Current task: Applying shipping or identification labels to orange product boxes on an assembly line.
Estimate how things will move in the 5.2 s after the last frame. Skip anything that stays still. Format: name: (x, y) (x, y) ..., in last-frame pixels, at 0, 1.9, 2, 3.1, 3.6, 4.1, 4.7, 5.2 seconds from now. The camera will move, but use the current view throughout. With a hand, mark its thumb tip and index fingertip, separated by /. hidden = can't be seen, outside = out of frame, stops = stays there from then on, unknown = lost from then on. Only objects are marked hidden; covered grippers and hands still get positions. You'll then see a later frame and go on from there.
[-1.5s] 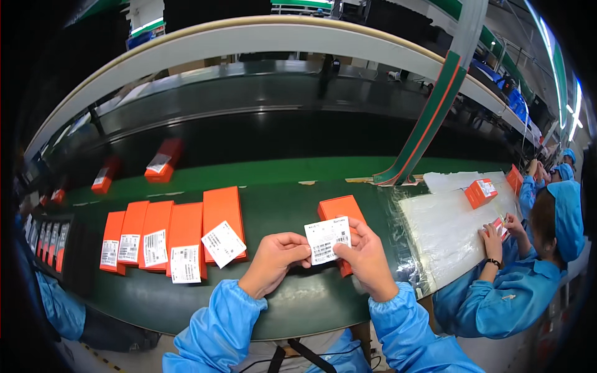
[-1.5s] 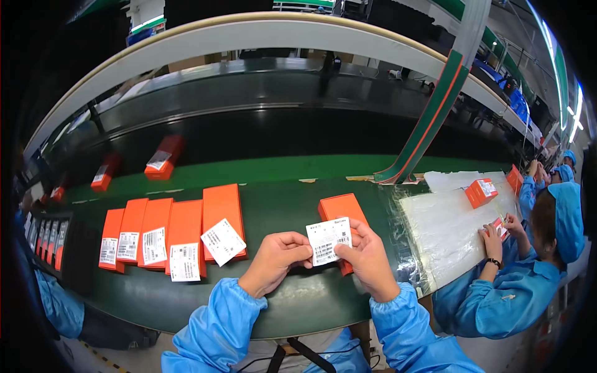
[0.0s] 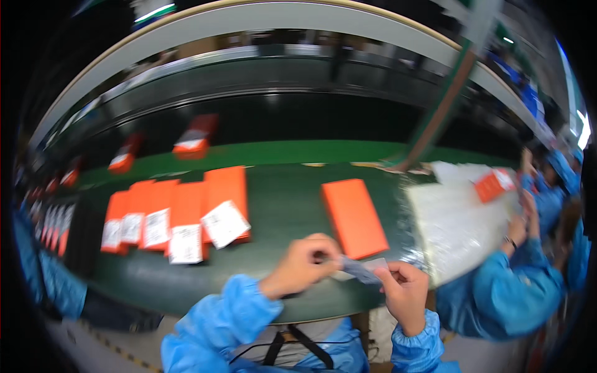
orange product box: (194, 137) (194, 137) (194, 137) (283, 123) (333, 199) stops
white barcode label: (356, 269) (363, 237) (363, 238) hidden hidden hidden hidden hidden
white barcode label: (190, 141) (190, 141) (190, 141) (286, 129) (351, 224) (345, 232) (343, 249) (328, 273)
left hand: (340, 266)/(336, 261) (350, 235)/(343, 239) (351, 237)/(342, 239) (307, 216)/(304, 211) (312, 217)/(304, 209) (325, 234)/(328, 233) (334, 243)/(335, 240) (336, 260)/(332, 261)
right hand: (381, 272)/(383, 271) (383, 237)/(378, 231) (384, 237)/(378, 231) (259, 144)/(282, 128) (342, 232)/(354, 210) (350, 232)/(363, 205) (346, 252)/(353, 233) (383, 272)/(382, 268)

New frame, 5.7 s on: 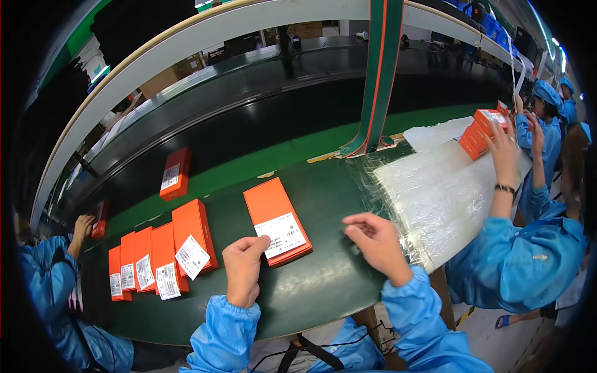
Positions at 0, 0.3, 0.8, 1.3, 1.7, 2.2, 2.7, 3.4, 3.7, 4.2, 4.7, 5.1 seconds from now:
orange product box: (277, 219) (277, 219) (277, 219) (266, 214) (405, 171) (498, 191) stops
orange product box: (175, 173) (175, 173) (175, 173) (175, 173) (175, 173) (237, 143) (270, 229) stops
white barcode label: (171, 177) (171, 177) (171, 177) (171, 177) (171, 177) (254, 140) (339, 215) (321, 270) (334, 260) (310, 263) (289, 243) (279, 253)
left hand: (267, 238)/(269, 243) (268, 239)/(269, 243) (271, 239)/(270, 245) (248, 234)/(235, 224) (267, 245)/(261, 237) (246, 235)/(244, 233) (246, 237)/(242, 231) (273, 280)/(280, 281) (286, 273)/(292, 275) (280, 272)/(281, 268) (264, 250)/(266, 254) (262, 252)/(262, 256)
right hand: (350, 232)/(347, 223) (338, 234)/(335, 227) (340, 234)/(337, 227) (274, 249)/(286, 213) (401, 189)/(411, 165) (219, 171)/(234, 150) (308, 233)/(317, 206) (289, 282)/(268, 255) (292, 278)/(279, 253) (292, 270)/(285, 262) (387, 253)/(383, 241) (316, 253)/(305, 242)

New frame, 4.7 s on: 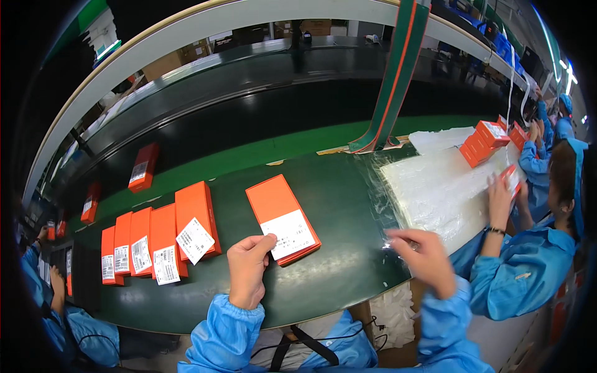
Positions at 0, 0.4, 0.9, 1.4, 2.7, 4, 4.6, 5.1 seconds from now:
orange product box: (282, 217) (282, 217) (282, 217) (282, 217) (262, 223) (250, 220) (246, 220) (390, 180)
white barcode label: (287, 234) (285, 237) (286, 235) (287, 237) (263, 248) (259, 244) (258, 244) hidden
left hand: (272, 237)/(272, 242) (269, 239)/(268, 243) (271, 239)/(271, 244) (276, 241)/(271, 244) (251, 246)/(250, 249) (253, 242)/(252, 246) (247, 246)/(231, 230) (268, 238)/(264, 227)
right hand: (392, 247)/(388, 235) (323, 243)/(312, 232) (323, 243)/(312, 232) (324, 243)/(313, 231) (293, 277)/(284, 215) (288, 256)/(284, 217) (277, 259)/(282, 217) (382, 201)/(395, 174)

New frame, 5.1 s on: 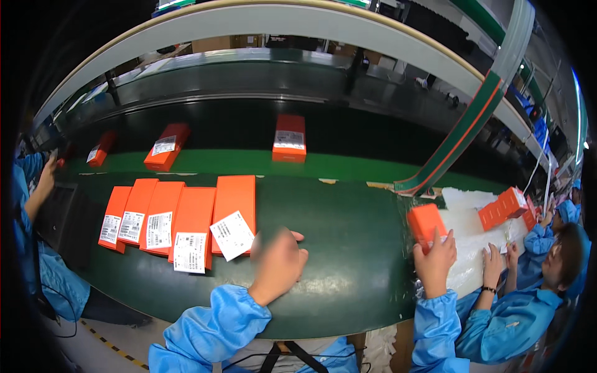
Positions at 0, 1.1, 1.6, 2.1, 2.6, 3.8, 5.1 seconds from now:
orange product box: (427, 227) (505, 255) (505, 255) (505, 255) (505, 255) (505, 255) hidden
orange product box: (289, 138) (289, 138) (289, 138) (289, 138) (289, 138) (289, 138) (337, 245)
white barcode label: (289, 140) (351, 279) (366, 278) (340, 293) (374, 304) (334, 261) (322, 263)
left hand: (303, 254)/(299, 241) (334, 248)/(336, 228) (329, 260)/(329, 263) (346, 271)/(352, 268) (356, 289)/(352, 286) (293, 265)/(292, 269) (293, 265)/(263, 248)
right hand: (408, 242)/(425, 222) (352, 252)/(353, 226) (344, 270)/(343, 249) (352, 283)/(354, 250) (374, 281)/(361, 273) (349, 272)/(344, 261) (296, 286)/(319, 249)

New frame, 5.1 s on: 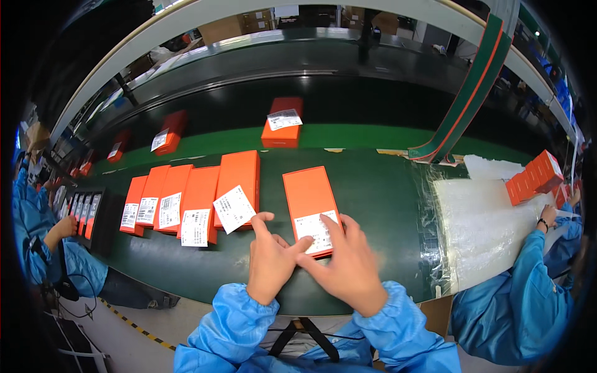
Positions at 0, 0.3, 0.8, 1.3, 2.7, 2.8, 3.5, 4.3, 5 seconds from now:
orange product box: (312, 208) (301, 206) (527, 244) (527, 244) (527, 244) (527, 244) (527, 244) (527, 244) hidden
orange product box: (283, 122) (283, 122) (283, 122) (306, 191) (319, 207) stops
white barcode label: (317, 231) (318, 229) (467, 220) hidden hidden hidden hidden hidden hidden
white barcode label: (285, 119) (285, 119) (285, 119) (311, 201) (342, 257) (344, 259) (321, 230) (327, 231) (329, 229)
left hand: (302, 236)/(273, 219) (287, 227)/(282, 224) (311, 215)/(305, 204) (294, 200)/(291, 194) (329, 244)/(334, 238) (332, 250)/(335, 244) (302, 229)/(300, 235) stops
right hand: (303, 258)/(328, 219) (322, 240)/(339, 201) (304, 148)/(330, 119) (320, 225)/(341, 202) (344, 252)/(346, 229) (346, 254)/(348, 232) (404, 278)/(407, 254) (361, 239)/(358, 224) (361, 241)/(359, 227)

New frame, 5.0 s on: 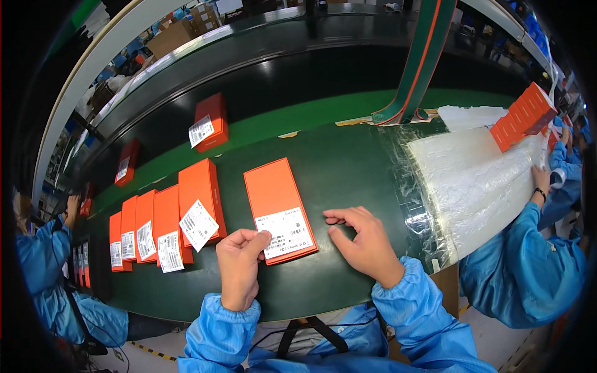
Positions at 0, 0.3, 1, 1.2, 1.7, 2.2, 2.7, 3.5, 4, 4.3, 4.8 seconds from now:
orange product box: (279, 210) (279, 210) (279, 210) (245, 212) (557, 294) stops
orange product box: (210, 122) (210, 122) (210, 122) (210, 122) (210, 122) (225, 148) (257, 205) stops
white barcode label: (285, 232) (282, 235) (272, 234) (265, 231) (459, 185) hidden hidden hidden hidden hidden hidden
white barcode label: (201, 131) (201, 131) (201, 131) (201, 131) (201, 131) (228, 159) (275, 238) (254, 279) (294, 306) (249, 237) (252, 227)
left hand: (266, 234)/(265, 238) (267, 234)/(266, 239) (266, 223)/(244, 217) (243, 218)/(241, 213) (266, 208)/(254, 193) (242, 203)/(230, 191) (266, 209)/(264, 200) (284, 240)/(292, 236) (305, 262)/(301, 255) (261, 222)/(257, 225) (252, 221)/(248, 227)
right hand: (334, 230)/(329, 214) (334, 229)/(329, 214) (312, 235)/(313, 209) (274, 239)/(285, 198) (334, 161)/(349, 126) (262, 171)/(267, 141) (316, 217)/(324, 182) (297, 242)/(301, 211) (323, 262)/(319, 249) (425, 290)/(424, 279) (317, 209)/(310, 199)

